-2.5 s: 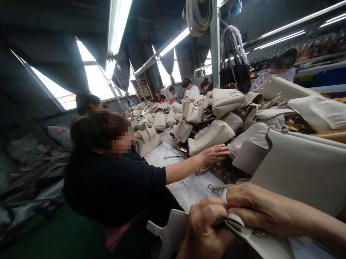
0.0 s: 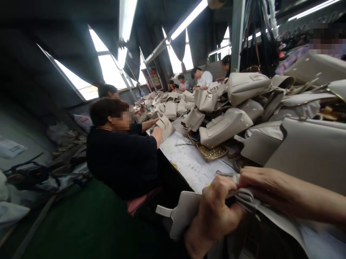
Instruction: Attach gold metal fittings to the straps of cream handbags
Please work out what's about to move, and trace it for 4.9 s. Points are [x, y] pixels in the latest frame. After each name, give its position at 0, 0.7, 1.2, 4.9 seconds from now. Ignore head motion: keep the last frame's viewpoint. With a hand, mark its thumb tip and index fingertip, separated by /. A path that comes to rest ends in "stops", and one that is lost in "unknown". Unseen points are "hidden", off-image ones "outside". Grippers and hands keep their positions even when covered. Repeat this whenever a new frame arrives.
cream handbag with flap and strap: [243, 227] [263, 254] [264, 255] hidden
cream handbag with flap and strap: [225, 127] [225, 127] [225, 127] [214, 113]
left hand: [248, 203]/[241, 194] [242, 196]/[232, 189] [243, 198]/[231, 177] [209, 108]/[207, 108]

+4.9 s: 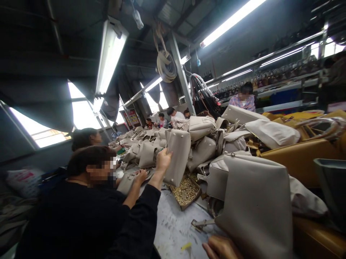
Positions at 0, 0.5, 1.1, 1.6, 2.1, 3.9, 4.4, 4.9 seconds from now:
cream handbag with flap and strap: [177, 156] [189, 194] outside outside outside hidden [203, 246] outside
cream zippered inner pouch: hidden hidden hidden hidden hidden [273, 151] [242, 202] [242, 195]

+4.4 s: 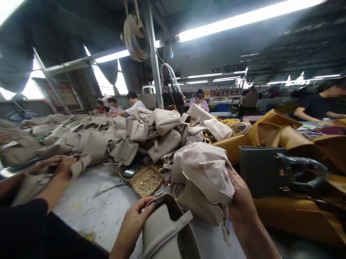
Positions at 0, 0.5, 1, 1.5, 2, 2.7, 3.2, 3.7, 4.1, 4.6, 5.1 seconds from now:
cream handbag with flap and strap: [167, 230] outside outside outside outside outside outside outside outside outside outside
cream zippered inner pouch: [204, 180] [203, 175] [202, 172] [201, 175] [198, 174] [196, 172] [207, 170] [196, 221] outside outside outside
left hand: [156, 201]/[157, 200] [154, 207]/[156, 199] [144, 217]/[150, 223] [122, 216]/[121, 245] [127, 241]/[132, 256] [140, 248]/[147, 258] [165, 243]/[183, 234] [158, 212]/[164, 216] [157, 211]/[162, 212] [163, 214]/[163, 227] [158, 215]/[159, 229]

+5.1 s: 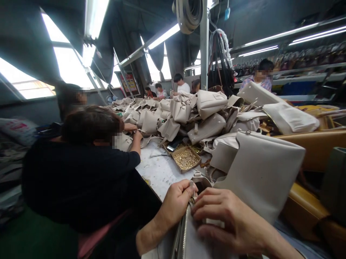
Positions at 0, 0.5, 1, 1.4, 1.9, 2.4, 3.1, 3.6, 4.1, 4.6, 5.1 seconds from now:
cream handbag with flap and strap: [181, 234] [181, 243] [199, 198] [200, 199] [198, 196] [199, 195] [213, 223] stops
cream zippered inner pouch: [197, 234] [207, 235] [201, 221] [202, 219] [203, 214] [203, 213] [207, 225] [208, 231] [212, 233] stops
small gold metal fitting: hidden hidden hidden hidden hidden hidden [199, 174] [203, 189] [205, 186] stops
left hand: [198, 186]/[197, 197] [191, 182]/[196, 189] [191, 188]/[194, 195] [191, 186]/[193, 195] [193, 185]/[194, 188] [192, 186]/[193, 190] [197, 187]/[200, 194] [200, 190]/[206, 191] [204, 190]/[210, 190] stops
right hand: [201, 228]/[194, 229] [197, 161]/[196, 160] [206, 150]/[202, 150] [196, 148]/[193, 145] [194, 153]/[196, 149] [193, 150]/[194, 146] [203, 175]/[203, 174] [207, 194]/[205, 196] [210, 191]/[210, 192] stops

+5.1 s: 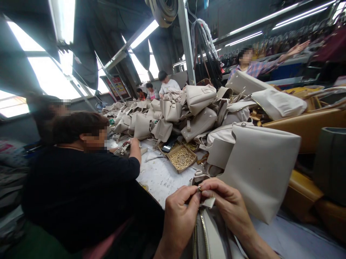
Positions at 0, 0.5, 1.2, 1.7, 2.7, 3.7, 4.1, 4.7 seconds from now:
cream handbag with flap and strap: [211, 227] [211, 227] [193, 233] [191, 234] [194, 241] [219, 246] [219, 243] [223, 244]
cream zippered inner pouch: [211, 236] [214, 238] [227, 233] [217, 240] [224, 247] [240, 248] [239, 245] [248, 247]
left hand: [197, 193]/[205, 192] [198, 195]/[206, 194] [193, 189]/[202, 169] [196, 183]/[200, 178] [202, 177]/[201, 183] [207, 179]/[202, 192] [207, 180]/[205, 191] [207, 180]/[207, 187]
right hand: [203, 192]/[203, 193] [203, 193]/[204, 190] [232, 163]/[234, 164] [205, 177]/[208, 182] [208, 188]/[204, 191] [215, 191]/[207, 189] [214, 186]/[206, 187] [209, 188]/[207, 186]

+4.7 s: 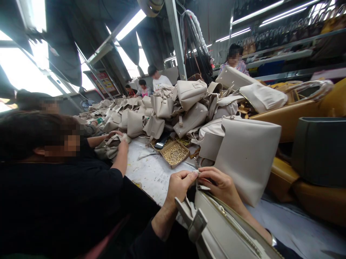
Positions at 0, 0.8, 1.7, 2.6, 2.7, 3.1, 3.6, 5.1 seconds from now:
cream handbag with flap and strap: [214, 230] [215, 232] [214, 233] [207, 230] [207, 230] [207, 231] [204, 232] [200, 232]
cream zippered inner pouch: [235, 230] [237, 231] [236, 231] [228, 227] [228, 228] [225, 226] [222, 226] [219, 228]
left hand: [198, 173]/[198, 179] [197, 173]/[198, 179] [195, 182]/[198, 177] [191, 182]/[196, 177] [191, 181]/[196, 176] [188, 181]/[194, 175] [188, 183]/[194, 177] [188, 180]/[191, 178]
right hand: [200, 180]/[198, 179] [201, 179]/[197, 176] [203, 178]/[197, 178] [201, 179]/[197, 179] [201, 179]/[197, 179] [199, 178]/[194, 171] [200, 180]/[194, 175] [198, 181]/[194, 177]

